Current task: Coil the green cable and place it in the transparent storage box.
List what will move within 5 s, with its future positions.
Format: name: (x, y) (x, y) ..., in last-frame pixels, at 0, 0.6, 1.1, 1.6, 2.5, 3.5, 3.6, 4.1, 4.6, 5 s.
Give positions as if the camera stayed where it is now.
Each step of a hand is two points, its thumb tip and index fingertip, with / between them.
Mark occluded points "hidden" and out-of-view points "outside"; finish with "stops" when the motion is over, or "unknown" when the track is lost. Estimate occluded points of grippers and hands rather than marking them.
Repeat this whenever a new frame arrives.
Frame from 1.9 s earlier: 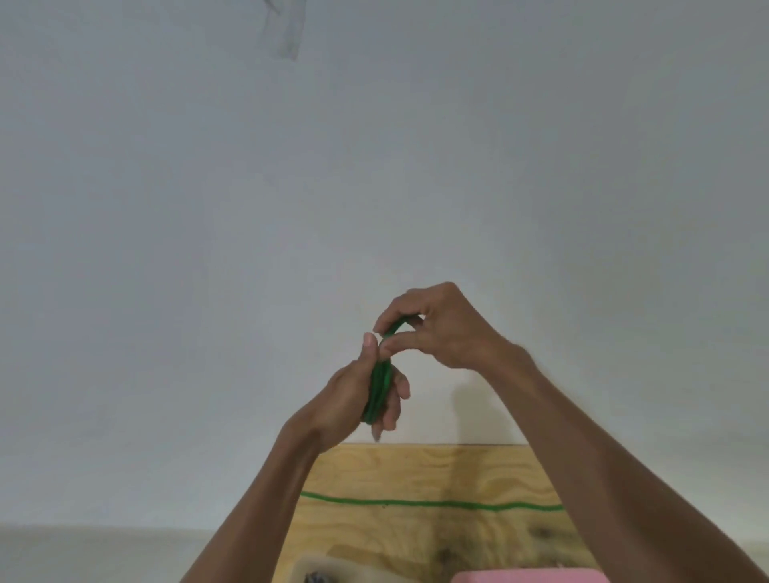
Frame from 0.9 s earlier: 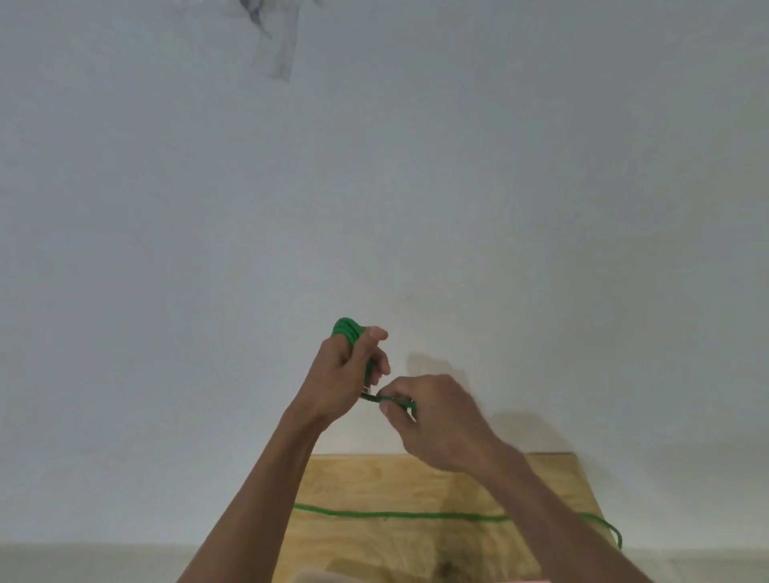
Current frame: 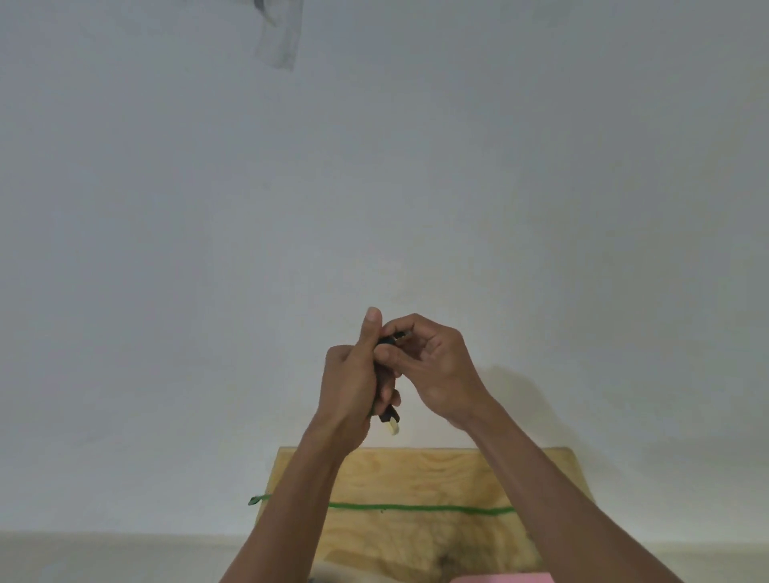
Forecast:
green cable: (383, 367) (369, 366) (364, 370) (363, 380) (376, 394) (341, 467) (344, 477) (364, 582) outside outside
left hand: (377, 310)/(397, 376) (338, 311)/(362, 360) (329, 319)/(357, 358) (330, 325)/(356, 369) (342, 348)/(359, 378) (317, 430)/(331, 443) (318, 436)/(335, 453) (318, 538)/(326, 519) outside/(307, 557) outside/(306, 554)
right hand: (377, 347)/(378, 339) (384, 359)/(377, 346) (362, 367)/(363, 364) (354, 385)/(381, 358) (372, 385)/(366, 372) (337, 445)/(341, 430) (344, 454)/(345, 441) (366, 557)/(376, 538) outside/(364, 574) outside/(375, 582)

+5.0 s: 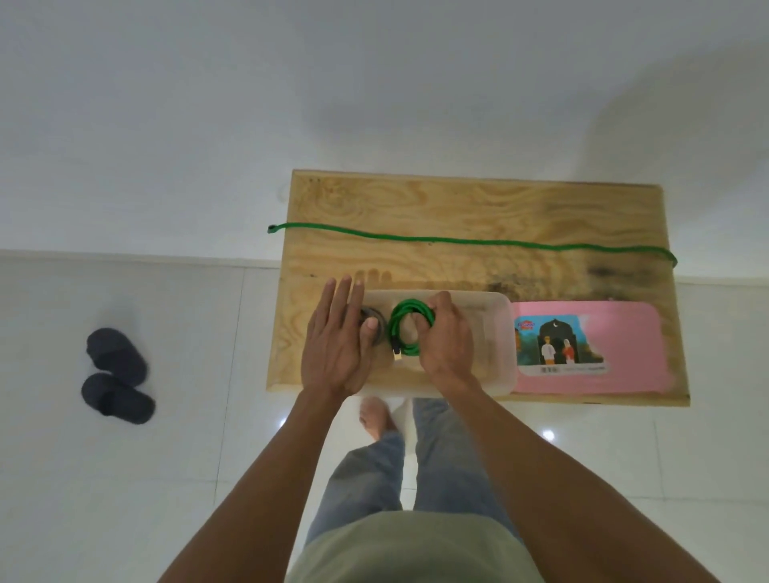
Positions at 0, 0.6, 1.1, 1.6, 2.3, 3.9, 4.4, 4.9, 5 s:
green cable: (471, 242) (471, 242) (471, 242) (464, 254) outside outside hidden outside outside
left hand: (368, 314)/(355, 282) (370, 311)/(358, 280) (412, 237)/(405, 221) (396, 252)/(396, 241) outside unknown
right hand: (418, 315)/(430, 307) (436, 308)/(439, 294) (506, 242)/(501, 232) (514, 249)/(506, 244) (522, 66)/(538, 15) outside unknown

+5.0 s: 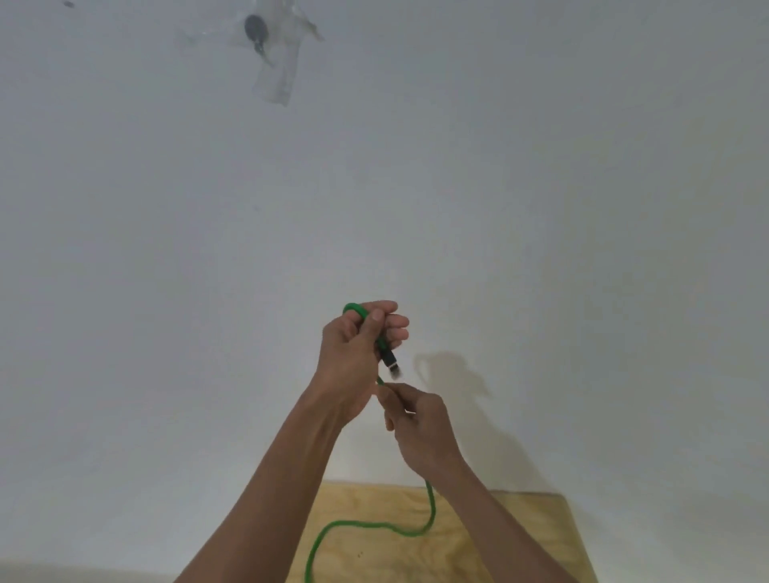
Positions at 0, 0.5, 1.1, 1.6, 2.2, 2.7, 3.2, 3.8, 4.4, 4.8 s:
green cable: (375, 337) (410, 352) (401, 327) (387, 346) (388, 330) (371, 379) (402, 389) (366, 385) (377, 399) (370, 390)
left hand: (375, 315)/(393, 312) (390, 329)/(392, 375) (415, 304)/(436, 311) (388, 323)/(391, 359) (403, 296)/(417, 315) (384, 340)/(389, 388) (416, 343)/(431, 387) (383, 362)/(388, 398) (378, 341)/(366, 406) (345, 329)/(376, 389)
right hand: (380, 390)/(371, 404) (396, 356)/(395, 351) (398, 366)/(398, 385) (402, 349)/(387, 336) (401, 378)/(384, 386) (393, 381)/(380, 366) (403, 352)/(398, 361) (395, 381)/(391, 373) (374, 369)/(380, 372) (377, 354)/(367, 361)

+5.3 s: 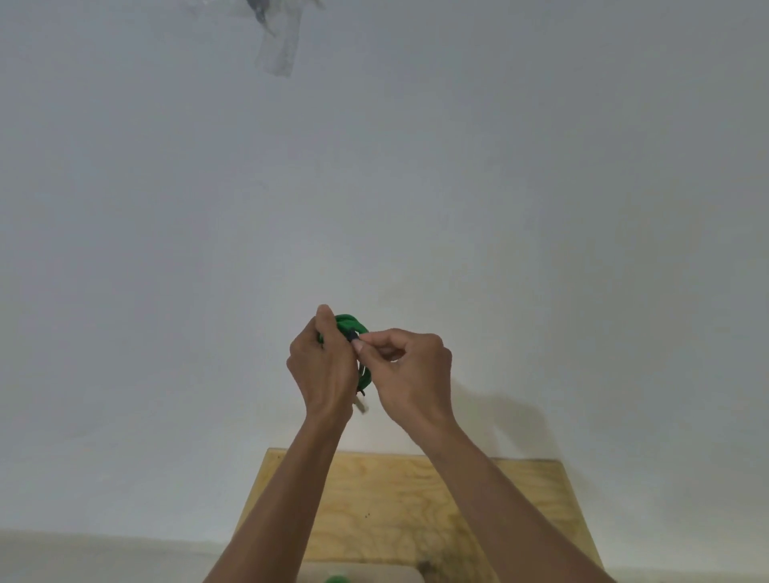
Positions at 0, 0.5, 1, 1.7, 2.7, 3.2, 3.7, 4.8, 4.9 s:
green cable: (353, 346) (364, 354) (371, 352) (382, 359) (345, 424) (374, 550) outside outside outside
left hand: (321, 306)/(341, 347) (339, 299)/(352, 348) (357, 313)/(369, 335) (368, 332)/(380, 342) (316, 394)/(337, 399) (297, 527)/(297, 513) outside/(279, 555) outside/(289, 549) (325, 573)/(313, 538)
right hand: (358, 343)/(358, 339) (349, 351)/(364, 329) (364, 346)/(376, 329) (378, 352)/(383, 332) (340, 410)/(350, 390) (369, 534)/(379, 512) outside/(388, 578) (401, 582)/(407, 555) (423, 568)/(425, 540)

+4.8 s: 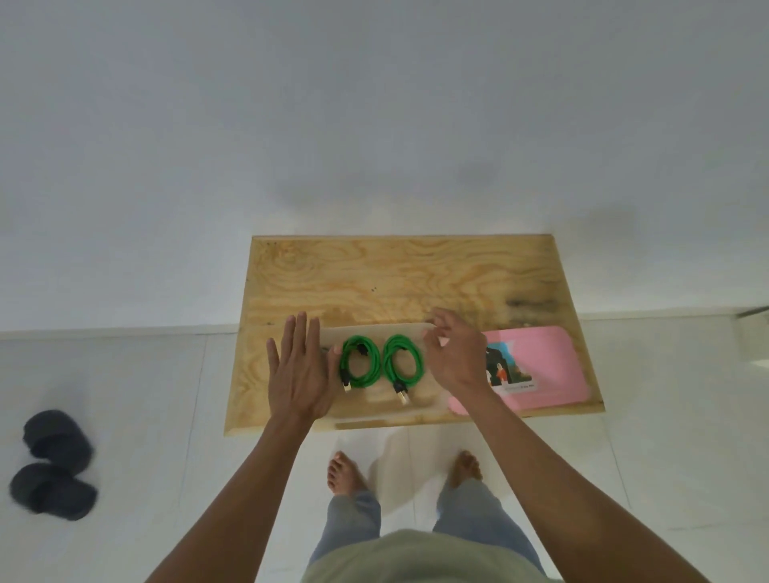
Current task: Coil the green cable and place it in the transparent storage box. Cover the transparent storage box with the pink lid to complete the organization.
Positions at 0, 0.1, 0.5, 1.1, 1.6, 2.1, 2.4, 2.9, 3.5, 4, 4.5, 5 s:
pink lid with picture: (524, 370) (524, 370) (524, 370) (528, 356) (563, 342) (428, 330) (364, 357) (364, 369) (366, 377) (366, 376) (361, 378) (363, 313)
transparent storage box: (367, 375) (367, 375) (367, 375) (367, 375) (367, 375) (367, 375) (367, 375) (367, 375) hidden hidden (362, 427) (364, 358)
left hand: (332, 346)/(310, 319) (357, 332)/(334, 308) (505, 329)/(483, 315) (517, 368)/(478, 333) (552, 344)/(509, 311) (416, 327)/(355, 299) (357, 360)/(301, 335) (355, 375)/(304, 346) (353, 384)/(297, 343) (350, 381)/(298, 346) (350, 385)/(304, 354) (352, 319)/(307, 292)
right hand: (428, 332)/(429, 313) (449, 321)/(448, 300) (569, 333)/(568, 317) (566, 369)/(583, 340) (589, 349)/(616, 326) (467, 326)/(497, 292) (406, 354)/(438, 317) (408, 369)/(436, 333) (401, 383)/(425, 339) (399, 377)/(422, 344) (395, 381)/(422, 353) (397, 318)/(421, 299)

